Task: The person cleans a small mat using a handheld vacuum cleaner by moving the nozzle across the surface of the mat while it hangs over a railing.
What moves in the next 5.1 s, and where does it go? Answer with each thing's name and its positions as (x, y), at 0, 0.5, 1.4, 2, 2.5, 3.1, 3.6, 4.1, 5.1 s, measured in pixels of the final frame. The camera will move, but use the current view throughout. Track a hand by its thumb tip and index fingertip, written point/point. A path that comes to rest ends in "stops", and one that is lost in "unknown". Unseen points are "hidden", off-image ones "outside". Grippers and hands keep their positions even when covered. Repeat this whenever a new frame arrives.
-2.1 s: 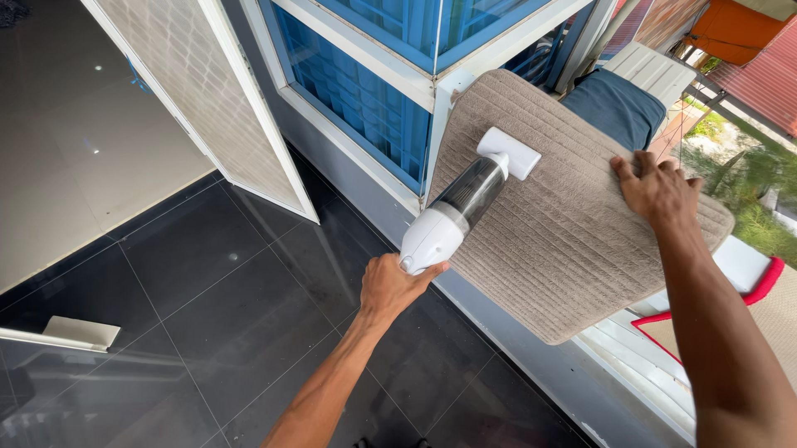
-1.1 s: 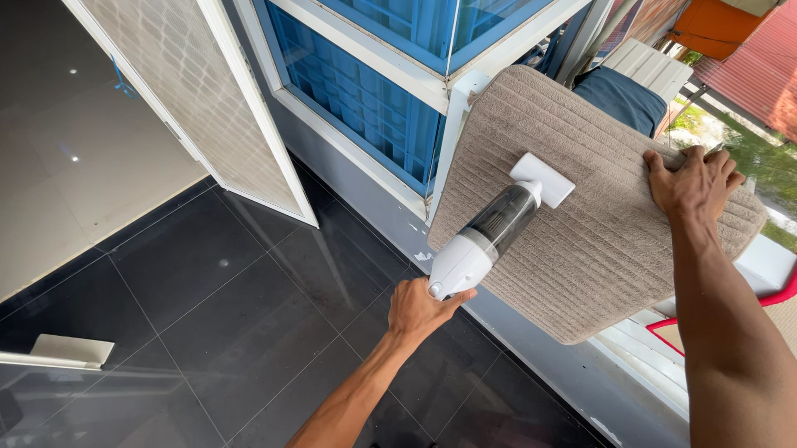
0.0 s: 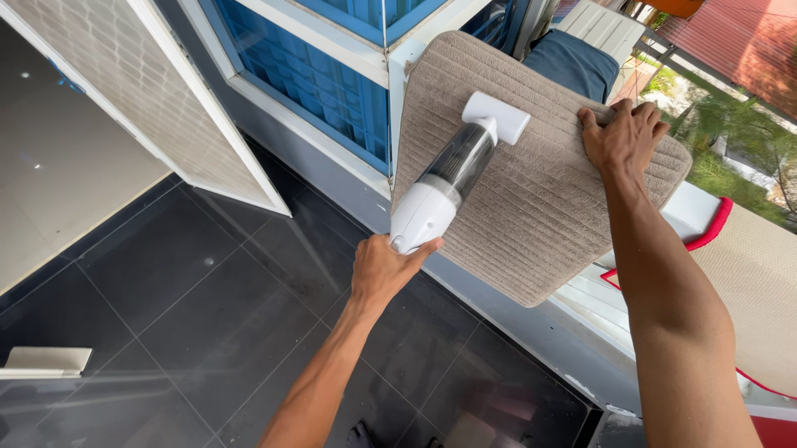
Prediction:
white handheld vacuum cleaner: (446, 182) (470, 159) (469, 197) (480, 195) (478, 206) (490, 200) (468, 221) (509, 190) (550, 175)
left hand: (441, 248)/(409, 257) (463, 226)/(421, 238) (463, 269)/(428, 280) (476, 270)/(444, 288) (473, 279)/(442, 291) (479, 275)/(447, 285) (456, 291)/(432, 294) (495, 265)/(451, 272) (539, 248)/(481, 260)
right hand: (581, 112)/(620, 114) (593, 110)/(612, 111) (599, 113)/(620, 112) (602, 111)/(612, 111) (601, 111)/(613, 113) (611, 111)/(613, 110) (612, 113)/(615, 112) (616, 111)/(614, 111) (615, 124)/(613, 125)

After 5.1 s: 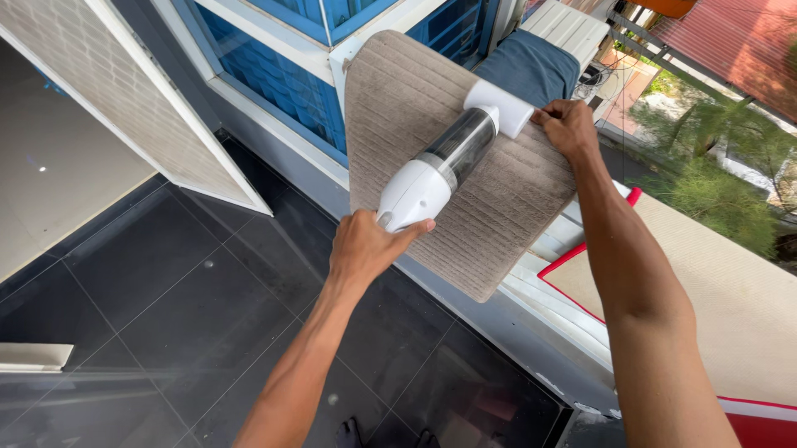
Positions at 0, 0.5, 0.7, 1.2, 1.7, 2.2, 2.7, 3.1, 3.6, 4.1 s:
white handheld vacuum cleaner: (442, 163) (432, 198) (422, 220) (433, 213) (441, 212) (436, 243) (453, 206) (466, 213) (434, 240) (482, 196)
left hand: (429, 230)/(387, 244) (420, 271)/(384, 279) (411, 290)/(373, 298) (421, 289)/(386, 298) (426, 285)/(394, 290) (430, 313)/(403, 327) (455, 286)/(418, 295) (463, 287)/(425, 294) (433, 310)/(399, 315) (469, 277)/(423, 277)
right hand: (536, 119)/(535, 120) (532, 114)/(534, 117) (530, 115)/(534, 117) (534, 115)/(540, 117) (539, 119)/(546, 122) (537, 112)/(542, 113) (529, 104)/(534, 107) (537, 103)/(537, 108) (536, 100)/(539, 108) (534, 112)/(524, 114)

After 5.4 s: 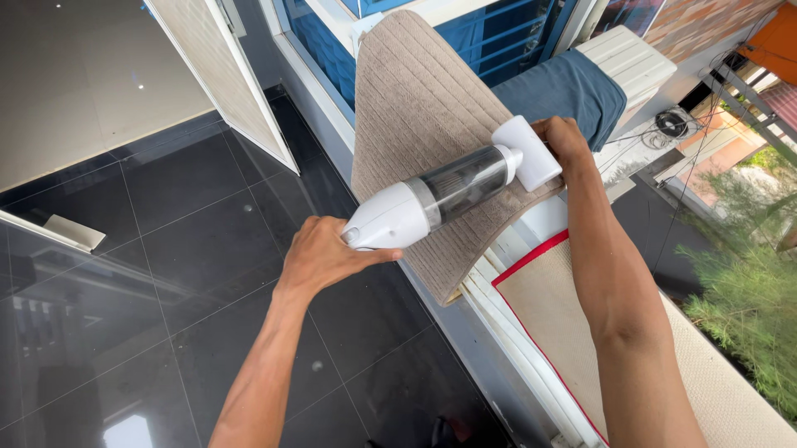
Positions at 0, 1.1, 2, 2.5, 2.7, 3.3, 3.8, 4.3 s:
white handheld vacuum cleaner: (440, 197) (420, 210) (386, 228) (388, 206) (372, 206) (380, 174) (363, 191) (387, 166)
left hand: (395, 263)/(362, 246) (383, 282)/(357, 263) (348, 296)/(325, 279) (350, 267)/(318, 263) (338, 266)/(307, 265) (347, 232)/(321, 226) (329, 249)/(307, 244) (359, 226)/(331, 226)
right hand: (534, 130)/(526, 129) (524, 128)/(544, 127) (519, 134)/(521, 136) (530, 126)/(530, 130) (536, 125)/(537, 127) (538, 123)/(542, 129) (546, 128)/(545, 128) (516, 126)/(534, 140)

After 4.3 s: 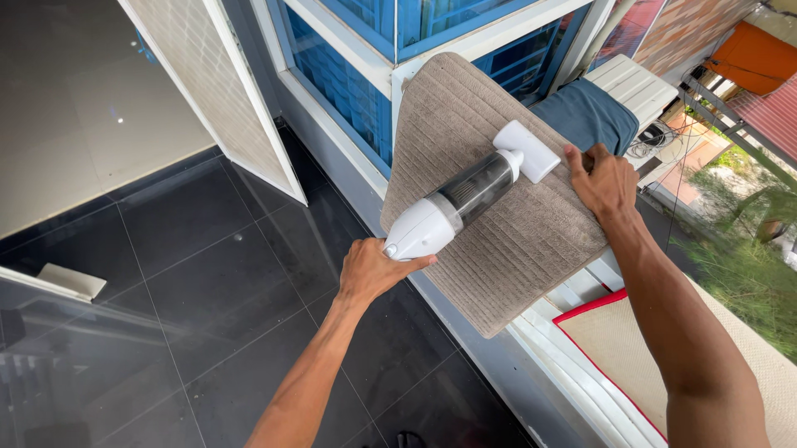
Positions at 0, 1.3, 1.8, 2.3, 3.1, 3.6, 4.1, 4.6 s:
white handheld vacuum cleaner: (456, 202) (421, 193) (394, 205) (407, 181) (402, 157) (393, 174) (377, 168) (386, 161)
brown ribbed mat: (491, 193) (492, 194) (493, 195) (495, 191) (503, 201) stops
left hand: (432, 265)/(395, 264) (390, 251)/(356, 254) (363, 258)/(336, 259) (375, 237)/(348, 239) (374, 215)/(347, 217) (364, 230)/(336, 235) (349, 221)/(328, 224) (353, 214)/(327, 218)
right hand: (571, 155)/(585, 167) (537, 136)/(554, 152) (540, 139)/(557, 150) (540, 138)/(556, 147) (552, 151)/(549, 137) (532, 127)/(551, 140) (530, 132)/(556, 141) (534, 134)/(556, 136)

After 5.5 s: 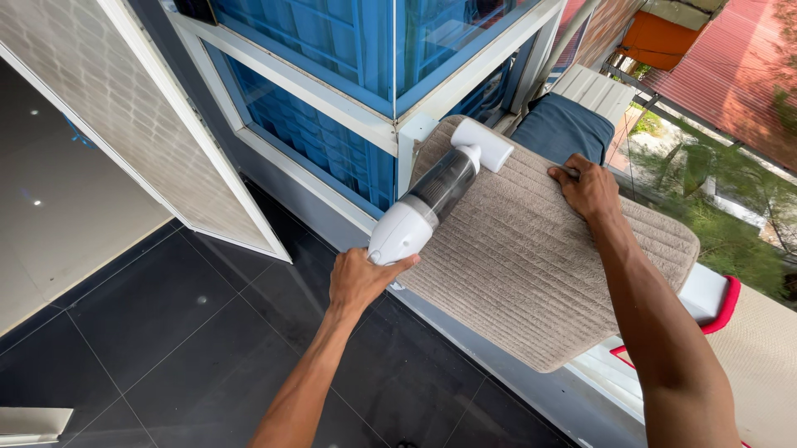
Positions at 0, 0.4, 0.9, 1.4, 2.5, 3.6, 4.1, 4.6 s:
white handheld vacuum cleaner: (427, 200) (416, 223) (412, 186) (387, 212) (392, 171) (426, 170) (438, 189) (460, 184)
left hand: (416, 263)/(381, 270) (404, 289)/(372, 300) (400, 248)/(367, 255) (371, 274)/(338, 282) (376, 219)/(345, 225) (426, 219)/(385, 226) (436, 240)/(390, 242) (466, 230)/(420, 233)
right hand: (551, 172)/(566, 176) (550, 173)/(559, 178) (533, 168)/(550, 175) (529, 159)/(551, 164) (545, 150)/(560, 152) (545, 169)/(569, 155) (578, 185)/(593, 185) (574, 188)/(589, 185)

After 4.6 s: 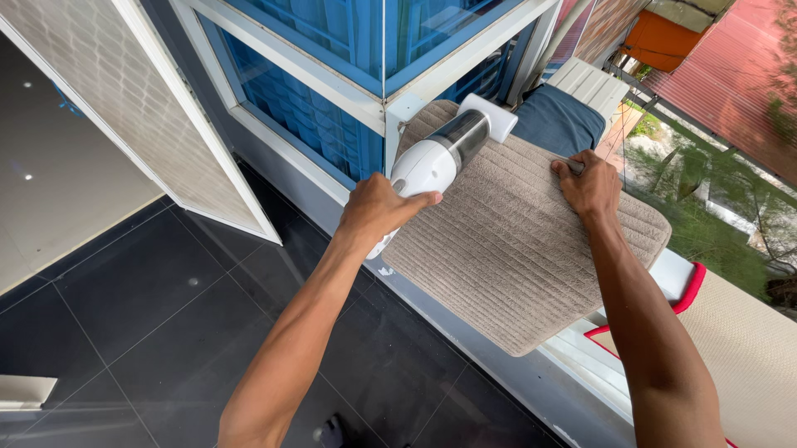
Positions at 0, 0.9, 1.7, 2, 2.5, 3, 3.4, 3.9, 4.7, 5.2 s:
white handheld vacuum cleaner: (436, 158) (449, 175) (463, 172) (456, 171) (444, 212) (466, 192) (477, 196) (484, 215) (519, 221) (531, 200)
left hand: (441, 204)/(397, 208) (450, 228)/(404, 223) (468, 223)/(422, 216) (461, 218)/(418, 214) (445, 262)/(400, 259) (470, 242)/(427, 241) (482, 247)/(435, 242) (491, 260)/(435, 253) (524, 272)/(467, 264) (545, 245)/(488, 237)
right hand: (554, 169)/(570, 167) (566, 164)/(576, 164) (571, 168)/(600, 161) (599, 192)/(635, 211) (603, 186)/(642, 201) (609, 189)/(646, 199) (612, 188)/(648, 200) (614, 186)/(643, 197) (616, 184)/(638, 196) (615, 190)/(628, 204)

